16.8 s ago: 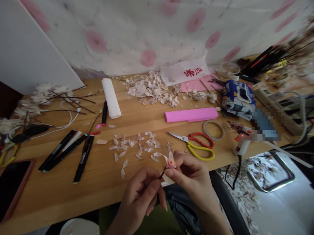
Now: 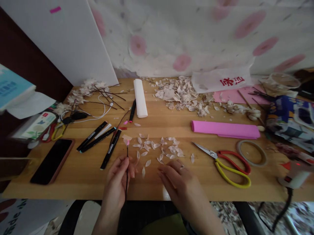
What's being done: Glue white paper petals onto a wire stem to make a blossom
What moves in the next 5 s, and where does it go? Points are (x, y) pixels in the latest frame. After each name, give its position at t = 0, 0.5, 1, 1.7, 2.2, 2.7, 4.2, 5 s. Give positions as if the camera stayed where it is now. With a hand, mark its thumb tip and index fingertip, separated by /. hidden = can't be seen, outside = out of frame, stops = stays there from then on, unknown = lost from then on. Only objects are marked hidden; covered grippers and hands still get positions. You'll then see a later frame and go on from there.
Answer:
wire stem with pink and white blossom: (128, 153) (126, 149) (118, 154) (122, 150) (128, 150) (139, 156) (133, 155) (133, 158)
left hand: (133, 157)/(132, 162) (129, 153)/(130, 155) (121, 157)/(122, 161) (125, 158)/(124, 161) (133, 157)/(129, 163) (144, 162)/(140, 166) (138, 163)/(133, 167) (136, 166)/(132, 170)
right hand: (162, 171)/(156, 170) (150, 167)/(147, 155) (146, 157)/(145, 156) (143, 157)/(143, 157) (152, 165)/(150, 166) (172, 178)/(166, 179) (189, 163)/(187, 158) (177, 157)/(178, 157)

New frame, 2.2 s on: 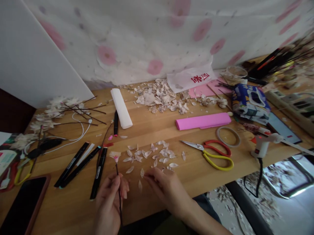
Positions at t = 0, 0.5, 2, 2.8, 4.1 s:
wire stem with pink and white blossom: (117, 170) (130, 173) (124, 174) (124, 177) (106, 180)
left hand: (124, 177)/(121, 185) (136, 179)/(133, 183) (131, 182)/(127, 187) (129, 186)/(127, 190) (111, 186)/(112, 188)
right hand: (147, 176)/(145, 178) (169, 183)/(163, 187) (182, 162)/(179, 158) (169, 159)/(170, 159) (187, 153)/(188, 162)

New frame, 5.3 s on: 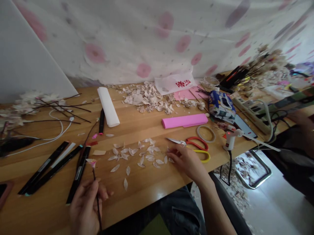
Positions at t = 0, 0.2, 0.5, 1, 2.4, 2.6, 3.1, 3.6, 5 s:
wire stem with pink and white blossom: (94, 175) (95, 175) (95, 176) (95, 176) (96, 175) (97, 174) (114, 162) (141, 167) (149, 169)
white paper petal: hidden hidden hidden hidden hidden hidden (136, 154) (160, 157) (160, 151)
left hand: (102, 181)/(99, 185) (102, 180)/(99, 183) (102, 179)/(99, 182) (102, 181)/(98, 183) (100, 179)/(100, 181) (99, 179)/(100, 182) (113, 168)/(118, 172) (139, 176)/(143, 182) (147, 177)/(153, 181)
right hand: (169, 153)/(169, 154) (168, 158)/(166, 156) (168, 158)/(167, 159) (170, 150)/(167, 151) (130, 167)/(130, 167) (131, 166)/(130, 169) (140, 155)/(137, 155) (165, 152)/(166, 160) (165, 149)/(168, 157)

